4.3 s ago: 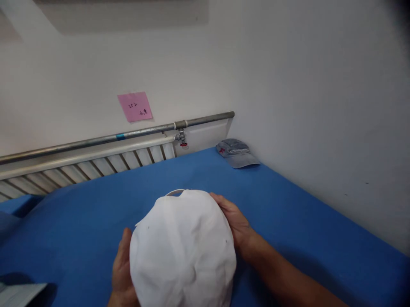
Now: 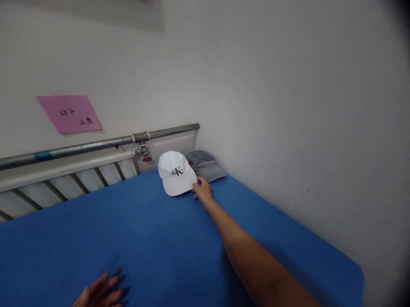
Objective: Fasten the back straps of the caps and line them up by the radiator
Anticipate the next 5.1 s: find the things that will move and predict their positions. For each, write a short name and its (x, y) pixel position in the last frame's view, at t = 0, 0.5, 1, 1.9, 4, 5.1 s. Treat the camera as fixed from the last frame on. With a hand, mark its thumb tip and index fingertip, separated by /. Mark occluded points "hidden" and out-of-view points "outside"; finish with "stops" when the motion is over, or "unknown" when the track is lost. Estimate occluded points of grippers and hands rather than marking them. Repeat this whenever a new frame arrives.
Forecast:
white cap with black CK logo: (176, 172) (176, 172) (175, 173) (169, 179) stops
off-white cap with brass buckle: hidden hidden hidden hidden (156, 253) (143, 293)
right hand: (192, 183)/(193, 178) (171, 201)/(165, 197) (179, 196)/(172, 195) (158, 250)/(155, 247) (152, 270)/(145, 247) outside

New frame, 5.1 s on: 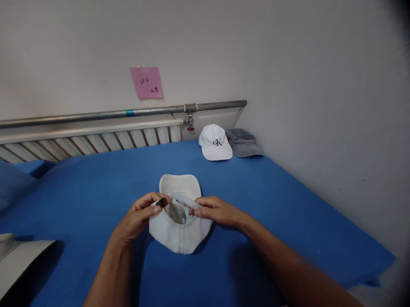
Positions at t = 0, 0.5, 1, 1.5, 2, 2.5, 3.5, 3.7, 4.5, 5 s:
left hand: (161, 206)/(161, 206) (171, 212)/(176, 202) (175, 209)/(175, 206) (178, 208)/(178, 206) (171, 205)/(173, 205) (172, 205)/(174, 206) (173, 208)/(174, 209) (172, 207)/(174, 205) (173, 203)/(172, 202) (171, 212)/(172, 204)
right hand: (193, 213)/(189, 215) (188, 217)/(185, 221) (184, 193)/(183, 199) (179, 205)/(182, 207) (183, 202)/(183, 210) (182, 207)/(183, 214) (180, 211)/(183, 217) (180, 210)/(184, 216) (185, 212)/(183, 206) (188, 214)/(186, 205)

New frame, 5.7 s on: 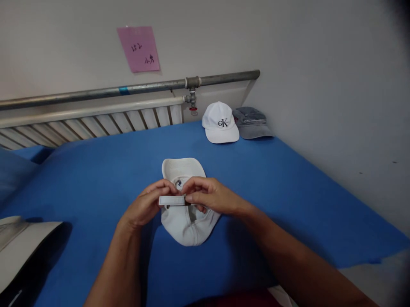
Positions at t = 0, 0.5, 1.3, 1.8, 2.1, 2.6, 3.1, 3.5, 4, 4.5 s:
left hand: (171, 186)/(176, 192) (178, 200)/(171, 205) (177, 200)/(169, 205) (176, 200)/(181, 188) (177, 201)/(178, 201) (180, 209)/(189, 202) (176, 186)/(182, 189) (178, 197)/(182, 192) (180, 203)/(182, 192) (180, 198)/(174, 202)
right hand: (186, 199)/(182, 194) (184, 200)/(186, 201) (181, 198)/(186, 205) (195, 190)/(196, 194) (194, 190)/(187, 186) (186, 198)/(184, 199) (185, 196)/(187, 196) (184, 195)/(186, 197) (184, 195)/(186, 198) (185, 193)/(187, 195)

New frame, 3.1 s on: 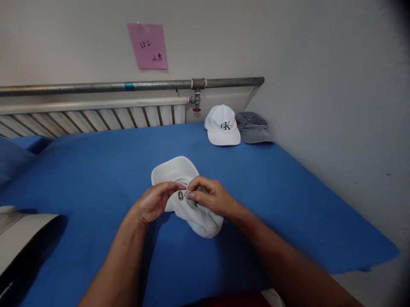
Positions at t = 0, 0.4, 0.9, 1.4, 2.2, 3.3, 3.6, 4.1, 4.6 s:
left hand: (179, 185)/(185, 188) (181, 195)/(185, 190) (183, 201)/(185, 191) (182, 196)/(177, 200) (184, 193)/(178, 189) (185, 190)/(178, 189) (184, 190)/(176, 188) (186, 192)/(178, 190) (183, 191)/(177, 191)
right hand: (188, 194)/(190, 194) (187, 194)/(189, 196) (188, 193)/(189, 197) (189, 192)/(190, 194) (195, 196)/(193, 203) (190, 196)/(189, 198) (193, 198)/(192, 195) (190, 198)/(188, 194) (195, 204)/(191, 198)

